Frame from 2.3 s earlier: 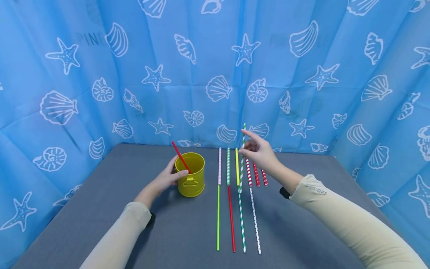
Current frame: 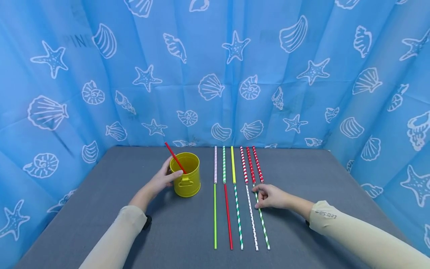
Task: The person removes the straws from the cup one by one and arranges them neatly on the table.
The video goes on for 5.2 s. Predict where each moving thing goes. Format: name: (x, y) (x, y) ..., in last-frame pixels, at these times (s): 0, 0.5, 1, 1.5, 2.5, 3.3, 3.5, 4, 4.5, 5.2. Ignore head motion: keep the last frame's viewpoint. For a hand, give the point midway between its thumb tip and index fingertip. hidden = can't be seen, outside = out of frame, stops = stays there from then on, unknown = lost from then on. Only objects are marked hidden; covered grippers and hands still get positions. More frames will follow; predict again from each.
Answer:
green and white striped straw: (262, 219) (262, 218) (262, 220) (257, 230) stops
solid red straw: (177, 160) (177, 160) (177, 160) (177, 160) (177, 160) (177, 160) (177, 160) (175, 160) (180, 155) (193, 139)
right hand: (257, 198) (257, 199) (258, 198) (259, 194) (222, 157) (184, 153) (180, 156) (178, 157) (181, 146) (197, 123)

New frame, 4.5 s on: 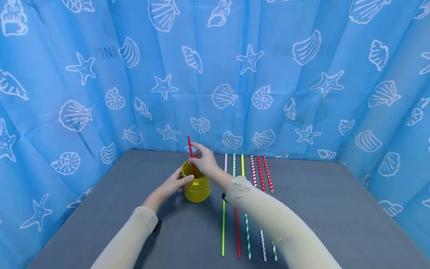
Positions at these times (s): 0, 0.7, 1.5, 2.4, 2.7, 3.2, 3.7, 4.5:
solid red straw: (192, 159) (205, 144) (234, 143) (262, 161) (266, 164) (270, 171) (273, 182) (278, 200)
right hand: (194, 151) (210, 129) (240, 127) (267, 144) (271, 146) (274, 154) (276, 165) (278, 182)

